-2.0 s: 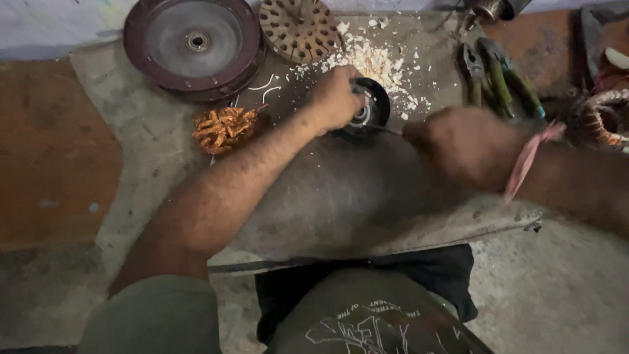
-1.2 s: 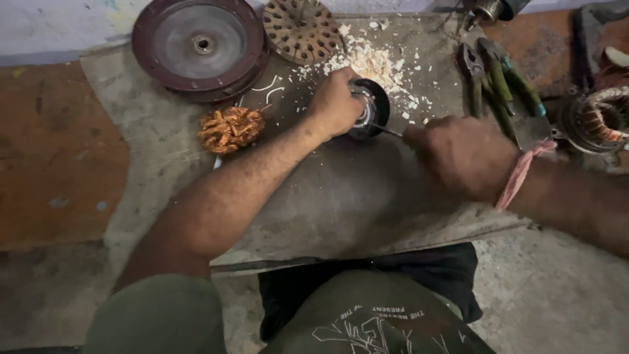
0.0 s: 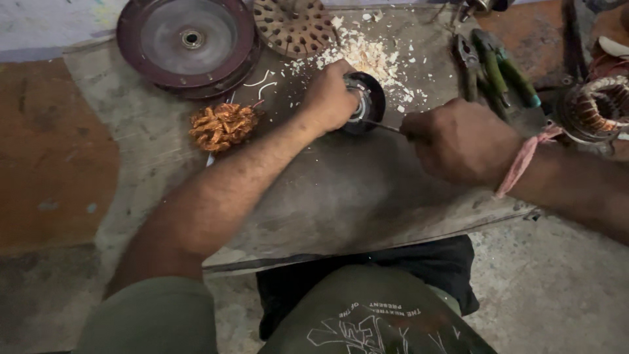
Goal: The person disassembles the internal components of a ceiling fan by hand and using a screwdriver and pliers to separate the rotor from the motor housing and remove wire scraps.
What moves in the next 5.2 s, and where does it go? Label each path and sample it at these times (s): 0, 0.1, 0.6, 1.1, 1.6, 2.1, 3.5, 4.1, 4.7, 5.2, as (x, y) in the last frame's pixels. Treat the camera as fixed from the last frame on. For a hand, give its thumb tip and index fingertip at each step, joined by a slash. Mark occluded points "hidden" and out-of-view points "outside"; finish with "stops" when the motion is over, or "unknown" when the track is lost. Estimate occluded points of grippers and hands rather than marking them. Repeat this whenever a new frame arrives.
green-handled screwdriver: (401, 131) (400, 130) (403, 137) (407, 133) (401, 131) (405, 133) (414, 118) (408, 126) (412, 128) (417, 123)
left hand: (358, 92)/(353, 73) (358, 93)/(352, 71) (357, 93)/(353, 73) (361, 95)/(354, 75) (358, 95)/(354, 80) (358, 97)/(353, 79) (367, 98)/(373, 78) (367, 98)/(372, 79) (365, 97)/(370, 77) (370, 101)/(368, 77)
right hand: (421, 135)/(405, 134) (419, 136)/(405, 134) (422, 157)/(410, 147) (424, 143)/(411, 139) (423, 141)/(404, 135) (430, 151)/(404, 136) (456, 133)/(409, 121) (426, 138)/(409, 129) (422, 141)/(420, 133) (434, 128)/(416, 121)

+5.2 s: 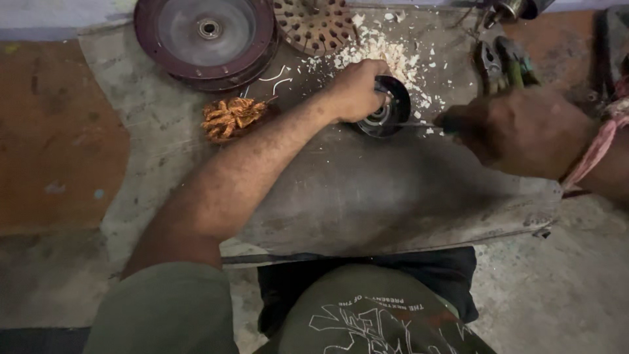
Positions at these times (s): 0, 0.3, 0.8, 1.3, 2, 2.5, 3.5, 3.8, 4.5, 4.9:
green-handled screwdriver: (435, 126) (436, 131) (430, 137) (434, 133) (433, 137) (427, 135) (435, 133) (419, 140) (426, 144) (429, 146)
right hand: (452, 132)/(434, 124) (456, 137)/(448, 127) (452, 148)/(444, 140) (460, 150)/(448, 134) (455, 158)/(442, 139) (444, 157)/(449, 140) (457, 156)/(439, 131) (445, 169)/(424, 141) (445, 154)/(434, 147) (442, 160)/(442, 147)

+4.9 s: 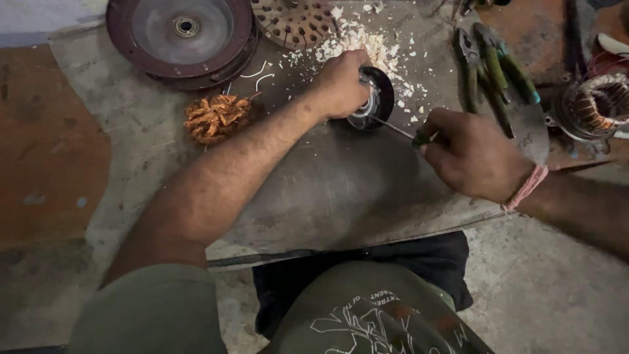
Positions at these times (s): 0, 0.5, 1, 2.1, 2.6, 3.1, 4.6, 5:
green-handled screwdriver: (413, 138) (413, 132) (420, 126) (417, 121) (418, 122) (420, 120) (408, 130) (416, 120)
left hand: (362, 91)/(367, 68) (367, 88)/(368, 67) (364, 91)/(367, 71) (368, 94)/(366, 71) (369, 93)/(369, 73) (368, 92)/(368, 75) (363, 87)/(360, 67) (356, 85)/(348, 52)
right hand: (426, 151)/(426, 138) (436, 156)/(420, 137) (439, 141)/(420, 129) (439, 139)/(420, 129) (438, 133)/(427, 126) (431, 125)/(427, 121) (422, 154)/(411, 132) (435, 136)/(423, 122)

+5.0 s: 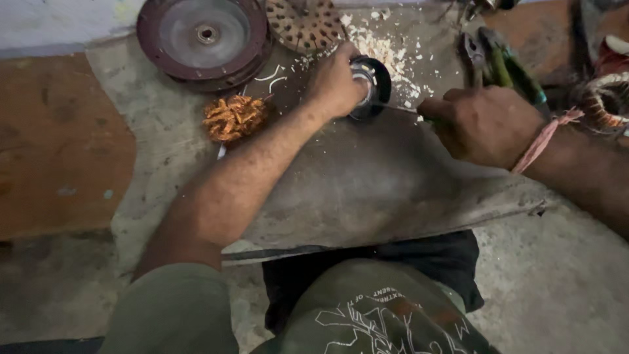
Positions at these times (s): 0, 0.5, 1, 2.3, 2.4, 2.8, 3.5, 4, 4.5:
green-handled screwdriver: (418, 111) (415, 114) (415, 109) (419, 104) (420, 105) (419, 109) (420, 109) (394, 112) (421, 112)
left hand: (362, 83)/(353, 52) (358, 94)/(353, 64) (364, 95)/(359, 73) (361, 96)/(355, 67) (360, 96)/(357, 73) (360, 96)/(353, 63) (360, 96)/(356, 66) (359, 95)/(357, 71) (360, 96)/(358, 73)
right hand: (437, 126)/(425, 114) (436, 129)/(418, 113) (438, 125)/(415, 112) (436, 111)/(426, 100) (422, 111)/(431, 102) (423, 116)/(426, 108) (428, 117)/(434, 107) (422, 140)/(422, 131) (438, 118)/(430, 110)

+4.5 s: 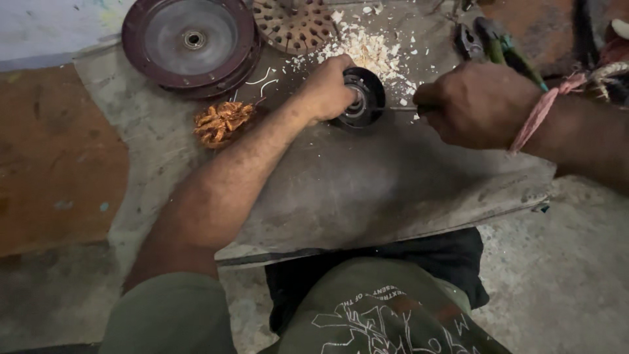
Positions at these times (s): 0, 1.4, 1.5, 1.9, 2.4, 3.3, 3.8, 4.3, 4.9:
green-handled screwdriver: (416, 109) (414, 108) (412, 105) (411, 103) (453, 103) (441, 130) (420, 152) (425, 140) (411, 131)
left hand: (356, 95)/(353, 72) (354, 97)/(350, 63) (350, 97)/(349, 70) (350, 96)/(347, 71) (360, 101)/(361, 74) (353, 90)/(352, 71) (361, 93)/(361, 58) (359, 93)/(359, 51) (357, 93)/(366, 63)
right hand: (433, 114)/(425, 107) (420, 104)/(428, 103) (417, 102)/(428, 101) (416, 98)/(429, 101) (464, 126)/(466, 104) (453, 150)/(452, 129) (433, 177)/(425, 154) (444, 165)/(434, 142) (441, 151)/(418, 130)

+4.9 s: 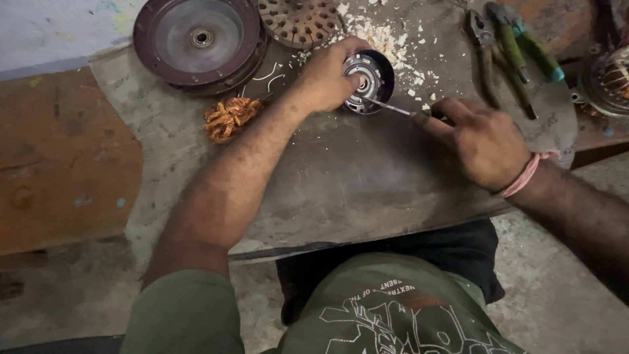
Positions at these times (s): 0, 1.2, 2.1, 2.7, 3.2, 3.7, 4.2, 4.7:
green-handled screwdriver: (413, 115) (414, 100) (410, 105) (407, 101) (399, 105) (401, 114) (396, 104) (393, 109)
left hand: (359, 79)/(368, 49) (355, 81)/(347, 47) (358, 78)/(349, 53) (360, 77)/(345, 46) (358, 75)/(345, 45) (355, 76)/(346, 51) (357, 75)/(348, 49) (354, 77)/(342, 44)
right hand: (443, 133)/(421, 114) (429, 120)/(415, 99) (421, 121)/(408, 102) (426, 112)/(410, 102) (427, 123)/(402, 99) (413, 126)/(411, 113) (424, 117)/(396, 102) (421, 137)/(385, 111)

